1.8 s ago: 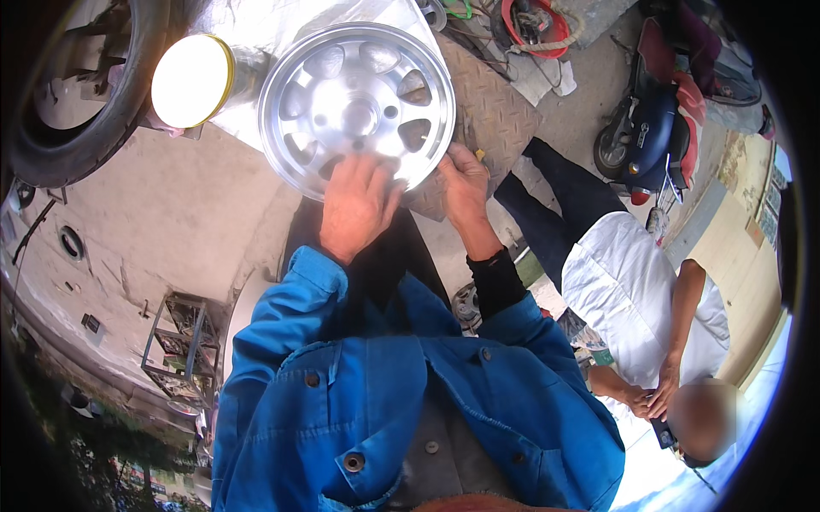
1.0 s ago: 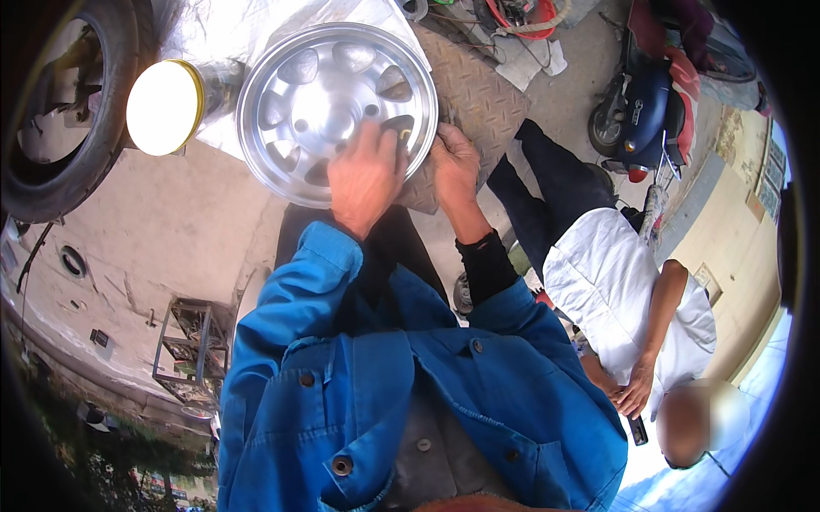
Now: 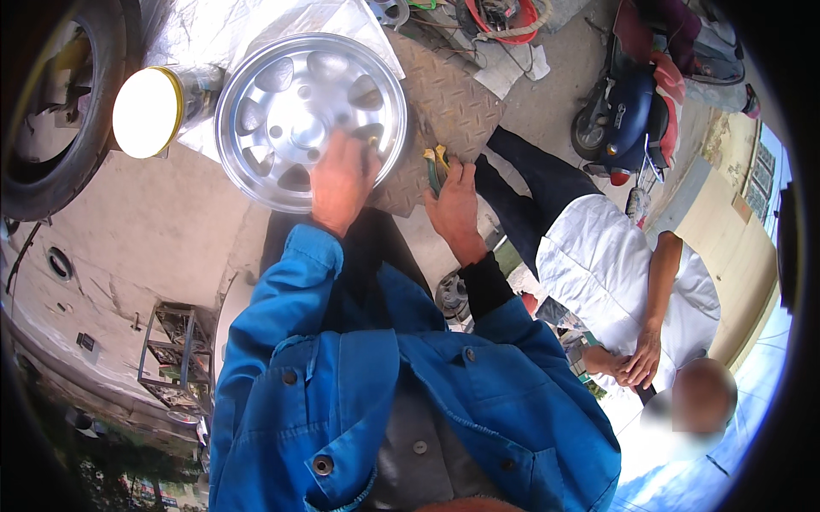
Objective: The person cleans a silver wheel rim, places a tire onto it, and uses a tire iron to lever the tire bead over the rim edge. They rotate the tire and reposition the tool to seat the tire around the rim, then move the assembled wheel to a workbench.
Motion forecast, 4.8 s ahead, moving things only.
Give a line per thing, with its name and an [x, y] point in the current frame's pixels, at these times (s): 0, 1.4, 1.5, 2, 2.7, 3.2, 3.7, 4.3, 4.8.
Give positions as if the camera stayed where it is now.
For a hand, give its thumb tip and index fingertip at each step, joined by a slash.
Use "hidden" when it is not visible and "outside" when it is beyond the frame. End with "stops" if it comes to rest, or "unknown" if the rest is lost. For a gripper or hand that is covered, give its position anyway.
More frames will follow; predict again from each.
silver wheel rim: [311, 122] [288, 150] [295, 153] [305, 151] [300, 142] [297, 140] [300, 140] [302, 137] [306, 143]
yellow-handled pliers: [436, 159] [420, 195] [413, 181] [405, 197] [395, 196] [395, 186] [403, 191] [358, 195] [358, 197]
left hand: [372, 149]/[363, 147] [345, 191]/[336, 149] [342, 168]/[329, 110] [335, 154]/[338, 102] [331, 159]/[334, 105] [332, 160]/[334, 104] [332, 159]/[336, 105] [329, 156]/[332, 101] [325, 155]/[327, 101]
right hand: [427, 189]/[451, 159] [388, 218]/[397, 224] [392, 221]/[404, 227] [401, 228]/[414, 220] [402, 230]/[413, 213] [407, 216]/[419, 201] [425, 208]/[431, 196] [329, 211]/[335, 221] [336, 235]/[345, 232]

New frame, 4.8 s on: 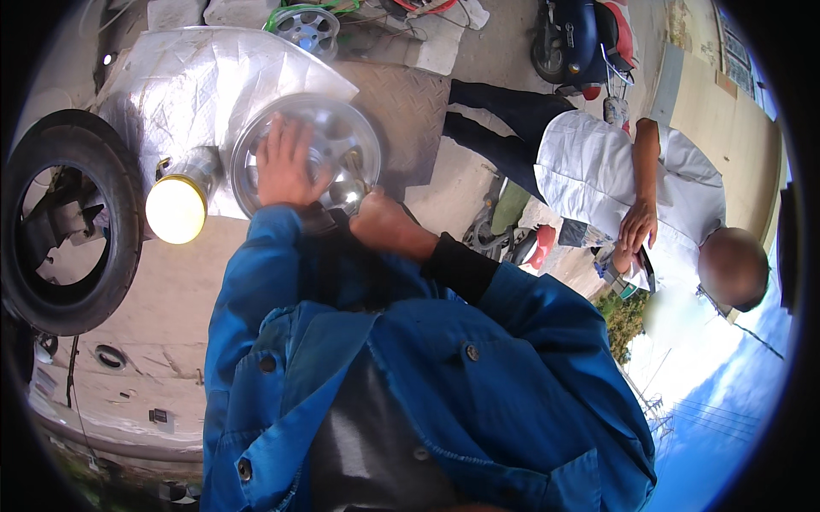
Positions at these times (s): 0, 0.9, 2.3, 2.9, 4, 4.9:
silver wheel rim: [307, 160] [301, 165] [314, 191] [315, 164] [371, 201] [308, 241]
yellow-handled pliers: [363, 187] [405, 185] [257, 266] [191, 228] hidden hidden
left hand: [325, 163]/[310, 122] [337, 177]/[348, 154] [262, 264]/[269, 243] [240, 237]/[209, 227] [346, 264]/[354, 255] [302, 299]/[315, 278]
right hand: [356, 223]/[363, 219] [393, 201]/[393, 197] [313, 280]/[291, 253] [370, 161]/[379, 145] [393, 247]/[390, 227] [364, 303]/[360, 284]

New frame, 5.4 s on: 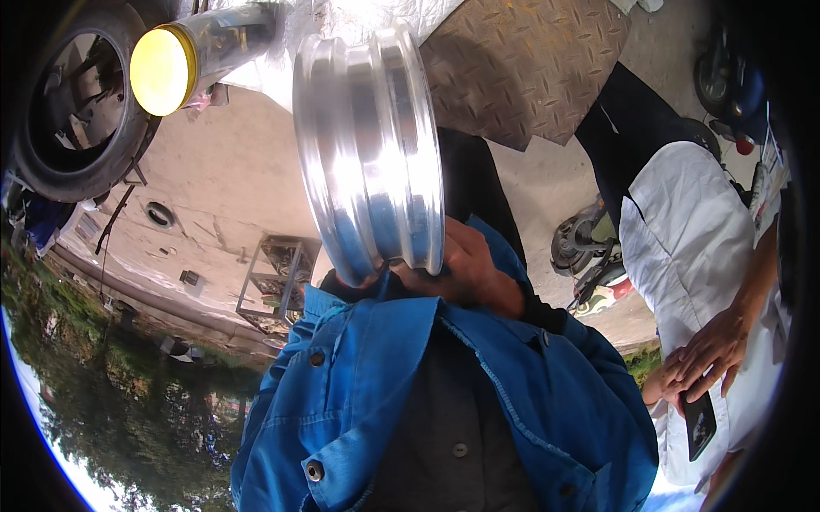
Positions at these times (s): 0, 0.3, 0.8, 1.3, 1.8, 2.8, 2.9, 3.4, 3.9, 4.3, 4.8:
silver wheel rim: [369, 154] [394, 154] [385, 134] [379, 163] [379, 177] [384, 182] [386, 179] [448, 129] [473, 107] [489, 80] [483, 84]
left hand: [351, 235]/[374, 210] [387, 240]/[389, 220] [404, 235]/[394, 205] [426, 266]/[417, 235] [433, 265]/[425, 242] [416, 239]/[403, 214] [419, 238]/[407, 216] [474, 205]/[456, 183] [494, 185]/[489, 165] [498, 187]/[503, 169] [324, 86]/[310, 66]
right hand: [396, 269]/[401, 247] [393, 265]/[403, 242] [400, 247]/[410, 230] [426, 253]/[438, 247] [433, 257]/[449, 258] [438, 256]/[461, 246] [442, 253]/[462, 245] [507, 203]/[506, 179] [534, 170]/[531, 151] [600, 135]/[601, 115] [473, 122]/[476, 96]

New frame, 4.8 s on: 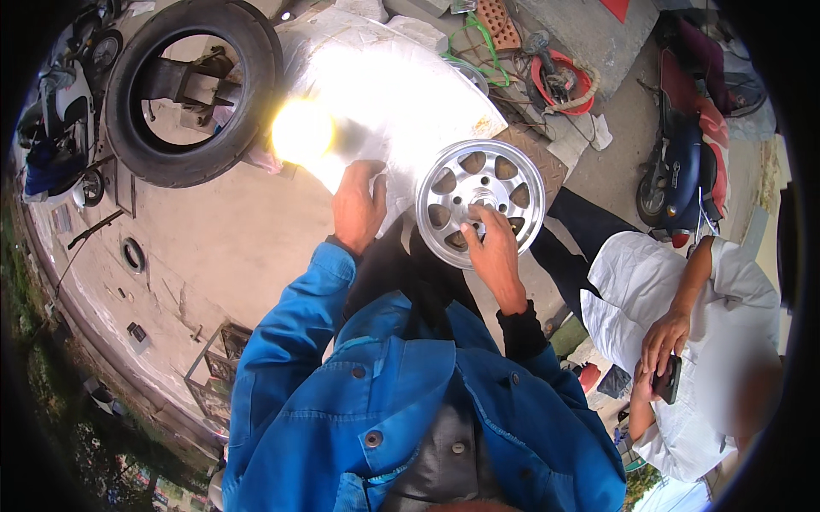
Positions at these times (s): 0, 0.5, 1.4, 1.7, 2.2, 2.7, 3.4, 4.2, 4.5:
silver wheel rim: [480, 202] [488, 207] [488, 207] [488, 207] [482, 201] [484, 201] [483, 201] [480, 201] [471, 157]
yellow-handled pliers: hidden hidden [344, 253] [491, 281] [551, 244] [535, 224] [532, 210] [549, 210] [518, 217]
left hand: [381, 184]/[378, 168] [305, 152]/[291, 123] [325, 278]/[329, 265] [432, 268]/[443, 238] [439, 182]/[430, 152] [442, 189]/[427, 165] [440, 179]/[427, 164] [422, 194]/[410, 188] [404, 107]/[397, 97]
right hand: [470, 226]/[473, 211] [296, 502]/[283, 494] [357, 293]/[354, 261] [472, 281]/[462, 270] [571, 256]/[573, 228] [562, 227]/[563, 212] [559, 200]/[557, 196] [523, 211]/[534, 201] [490, 203]/[498, 201]

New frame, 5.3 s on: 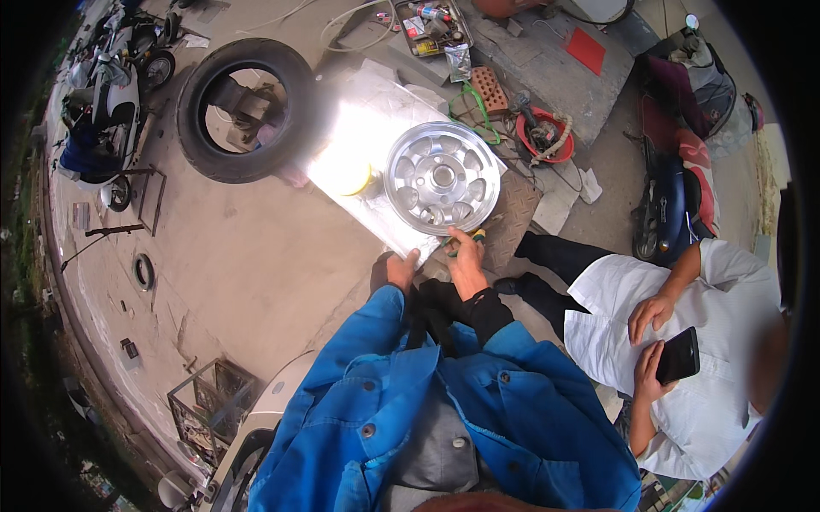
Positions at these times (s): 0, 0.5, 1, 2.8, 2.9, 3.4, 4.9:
yellow-handled pliers: [474, 236] [442, 246] [478, 263] [357, 149] stops
black rubber tire: [247, 110] [247, 110] [247, 110] [160, 66] [215, 82] [442, 181] [447, 186]
clear plastic jar: [364, 183] [353, 180] [319, 145] [321, 138] [321, 138] [321, 138] [297, 159]
yellow jar lid: [346, 172] [352, 162] [315, 124] [295, 118] [295, 118] [295, 118] [271, 123]
left hand: [418, 251]/[413, 254] [376, 184]/[332, 160] [336, 149]/[300, 131] [70, 166]/[83, 137] [86, 222]/[101, 180] [369, 195]/[356, 191] [295, 160]/[287, 124]
right hand: [450, 230]/[459, 229] [442, 231]/[445, 231] [476, 253]/[474, 257] [369, 109]/[396, 83] [417, 115]/[408, 92] [515, 210]/[516, 206] [279, 166]/[298, 141]

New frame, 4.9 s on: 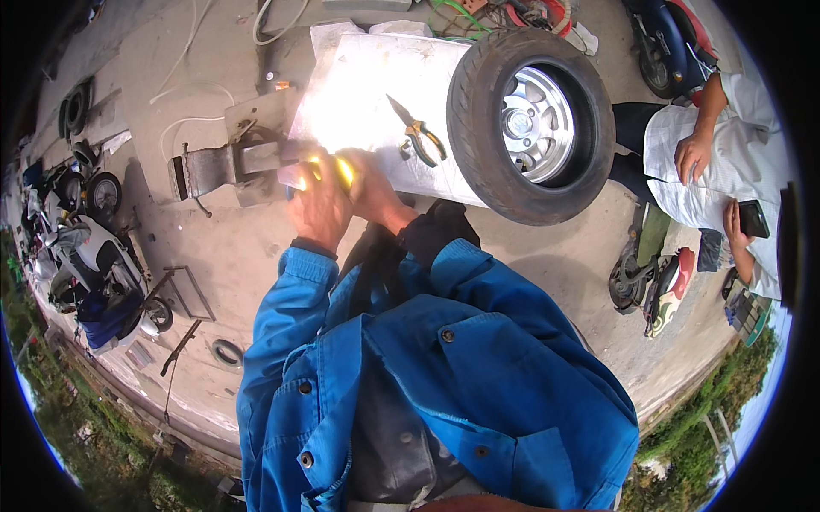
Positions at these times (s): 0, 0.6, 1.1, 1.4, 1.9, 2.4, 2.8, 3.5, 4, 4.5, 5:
clear plastic jar: [357, 177] [355, 176] [351, 179] [351, 179] [351, 179] [351, 179] [351, 179] [338, 181] [357, 178] stops
yellow jar lid: [333, 172] [334, 178] [295, 210] [286, 230] [308, 227] [309, 222] [297, 211] [362, 184] [352, 192] [351, 172] [343, 180]
small black and brass valve stem: [405, 150] [405, 150] [404, 147] [404, 145] [397, 150] [393, 137] hidden hidden hidden hidden hidden
left hand: [357, 179]/[319, 149] [356, 189]/[324, 156] [335, 203]/[285, 179] [330, 217]/[281, 192] [331, 223]/[287, 194] [316, 218]/[273, 188] [302, 207]/[254, 176] [352, 196]/[330, 152] [353, 194]/[358, 158] [362, 168]/[343, 141] [359, 180]/[361, 147]
right hand: [333, 192]/[336, 155] [341, 199]/[348, 152] [402, 160]/[401, 150] [403, 155]/[401, 150] [395, 161]/[396, 155] [377, 142]/[381, 131] [317, 201]/[317, 192] [334, 202]/[344, 152] [335, 190]/[340, 157] [344, 180]/[342, 150] [339, 184]/[337, 153]

